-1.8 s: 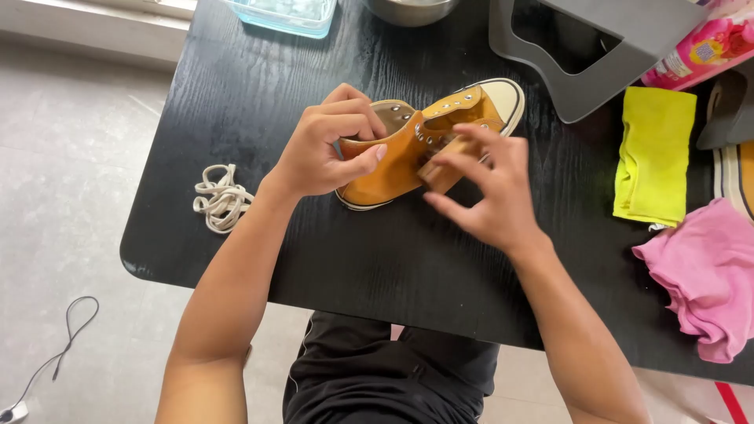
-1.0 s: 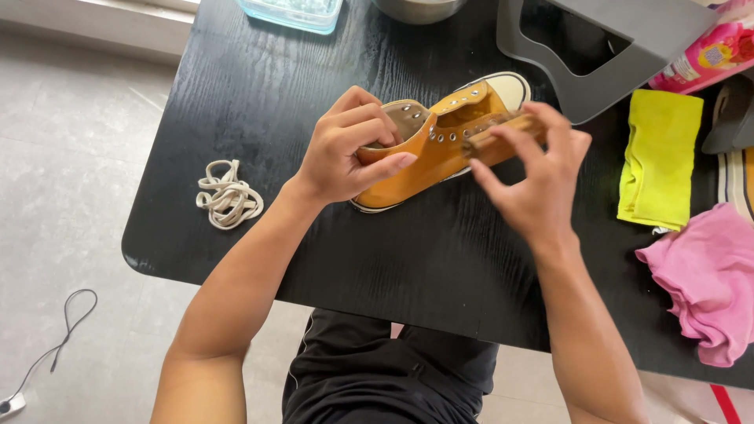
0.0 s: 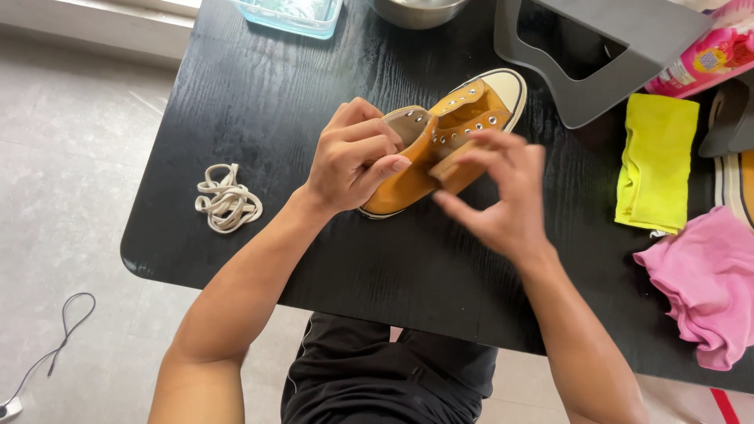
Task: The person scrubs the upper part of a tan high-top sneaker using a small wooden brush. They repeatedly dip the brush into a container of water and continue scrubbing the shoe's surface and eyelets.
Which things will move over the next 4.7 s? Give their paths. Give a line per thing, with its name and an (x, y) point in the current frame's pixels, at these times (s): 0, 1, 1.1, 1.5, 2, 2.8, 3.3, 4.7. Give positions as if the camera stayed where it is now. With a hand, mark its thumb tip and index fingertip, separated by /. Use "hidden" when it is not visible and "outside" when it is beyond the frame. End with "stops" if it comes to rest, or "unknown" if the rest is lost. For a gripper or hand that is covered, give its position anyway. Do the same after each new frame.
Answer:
tan high-top sneaker: (434, 145) (433, 146) (434, 143) (439, 141) (434, 146) (435, 149) (436, 150) (437, 163)
small wooden brush with brown bristles: (461, 164) (470, 273) (468, 301) (464, 307) (491, 143) (441, 178) (478, 158) (483, 158)
left hand: (406, 159)/(386, 171) (404, 147)/(384, 167) (404, 146)/(380, 167) (410, 149)/(377, 170) (407, 148)/(409, 158) (409, 146)/(411, 156) (410, 149)/(411, 158) outside
right hand: (433, 196)/(456, 163) (450, 332)/(496, 279) (488, 379)/(492, 321) (456, 343)/(485, 325) (466, 159)/(489, 130) (415, 205)/(434, 169) (443, 174)/(469, 142) (451, 178)/(474, 141)

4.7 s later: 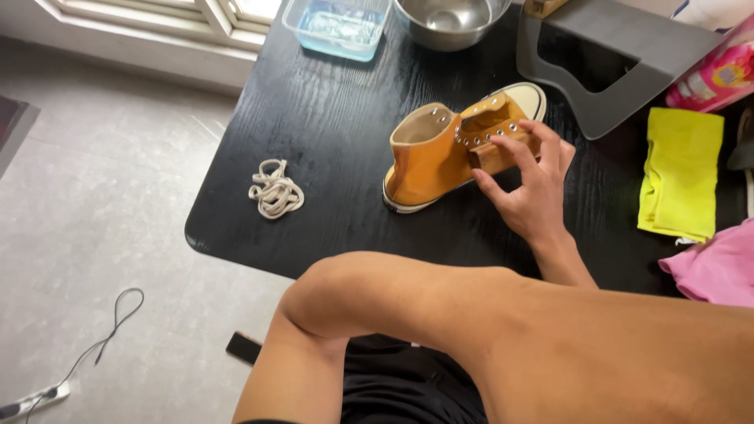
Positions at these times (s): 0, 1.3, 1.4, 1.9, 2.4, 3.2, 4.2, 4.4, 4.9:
tan high-top sneaker: (456, 151) (456, 151) (456, 151) (456, 151) (464, 133) (463, 139) stops
small wooden brush with brown bristles: (501, 152) (502, 150) (501, 152) (493, 153) (472, 165) (510, 140) (473, 154) (502, 145) (495, 155)
left hand: outside (652, 345)/(682, 293) (642, 347)/(669, 296) (527, 182)/(562, 139) (444, 138)/(432, 145) (443, 145)/(440, 153) (440, 142)/(436, 148) stops
right hand: (471, 170)/(492, 137) (475, 172)/(495, 137) (475, 173)/(494, 137) (482, 173)/(492, 143) (450, 195)/(464, 157) (489, 158)/(511, 131) (451, 183)/(464, 151) (477, 169)/(487, 139) (475, 174)/(482, 142)

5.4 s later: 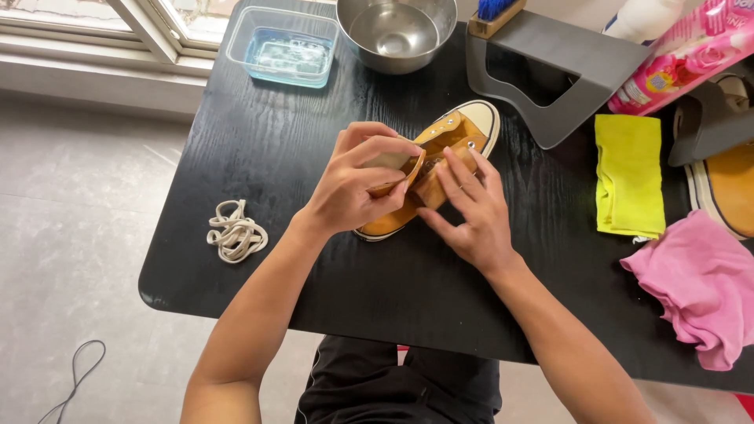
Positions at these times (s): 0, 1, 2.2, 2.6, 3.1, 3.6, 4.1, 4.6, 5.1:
small wooden brush with brown bristles: (443, 179) (458, 171) (453, 178) (443, 184) (457, 178) (464, 171) (474, 167) stops
right hand: (419, 205)/(439, 167) (432, 199)/(448, 162) (433, 199)/(455, 178) (423, 207)/(444, 183) (430, 199)/(450, 175) (440, 195)/(459, 168) (448, 185)/(468, 151) (450, 184)/(466, 157) (453, 180)/(471, 154)

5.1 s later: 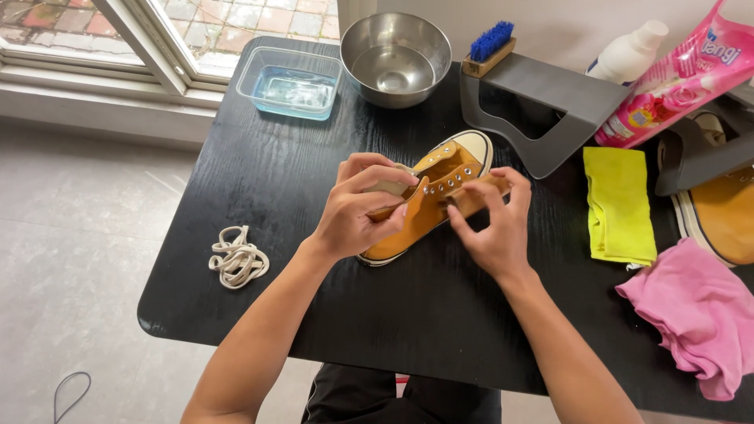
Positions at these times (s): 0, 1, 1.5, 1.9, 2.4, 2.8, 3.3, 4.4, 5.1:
small wooden brush with brown bristles: (475, 196) (482, 179) (479, 177) (458, 187) (453, 185) (453, 191) (451, 191) (458, 192) (457, 195)
right hand: (450, 209)/(466, 185) (459, 196)/(471, 174) (454, 191)/(470, 167) (437, 203)/(456, 180) (437, 202)/(456, 173) (454, 205)/(464, 177) (451, 202)/(465, 175) (435, 211)/(461, 182) (452, 210)/(473, 183)

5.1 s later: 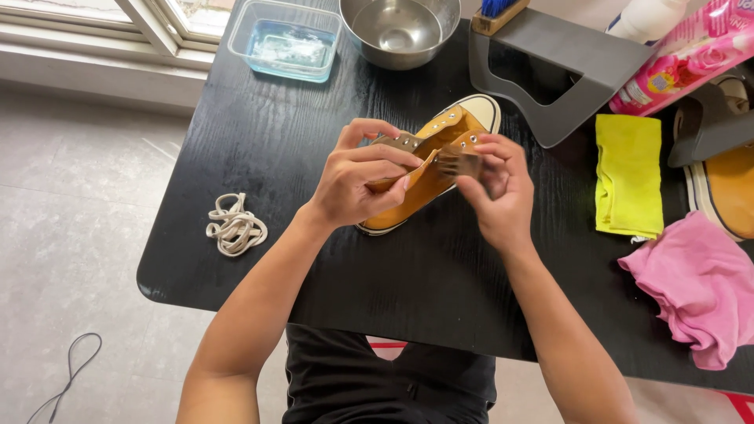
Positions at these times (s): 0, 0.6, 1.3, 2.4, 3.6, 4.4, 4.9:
small wooden brush with brown bristles: (461, 163) (464, 157) (466, 156) (427, 183) (422, 192) (412, 207) (450, 174)
left hand: (408, 174)/(406, 183) (409, 175)/(409, 183) (408, 175)/(408, 182) (388, 149)/(375, 181) (389, 150)/(374, 183) (407, 167)/(369, 180) (411, 182)/(371, 187)
right hand: (455, 178)/(478, 150) (438, 174)/(470, 145) (441, 177)/(473, 145) (397, 223)/(427, 180) (402, 223)/(419, 188) (393, 236)/(401, 203) (420, 205)/(452, 172)

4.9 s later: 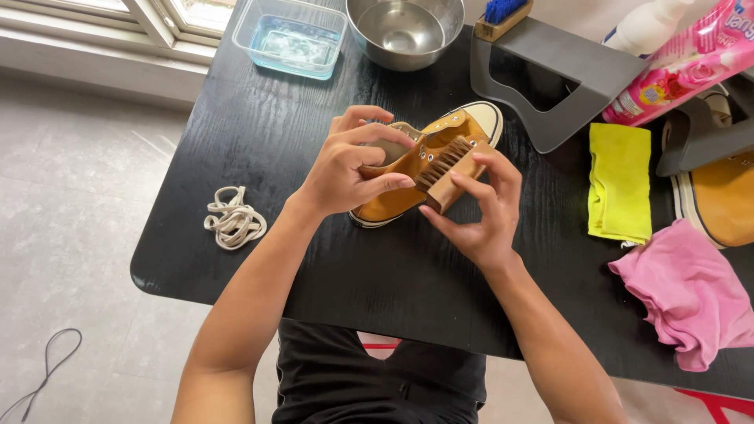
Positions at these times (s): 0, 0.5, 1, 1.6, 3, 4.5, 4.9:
small wooden brush with brown bristles: (452, 173) (451, 167) (451, 168) (431, 193) (456, 189) (457, 181) (493, 155)
left hand: (415, 179)/(376, 183) (413, 187)/(377, 185) (409, 183)/(373, 188) (406, 182)/(372, 190) (409, 182)/(370, 181) (398, 160)/(383, 161) (401, 163)/(382, 163)
right hand: (422, 203)/(455, 171) (425, 194)/(449, 163) (425, 199)/(448, 160) (408, 232)/(420, 183) (429, 218)/(454, 181) (434, 211)/(452, 171) (462, 170)/(503, 140)

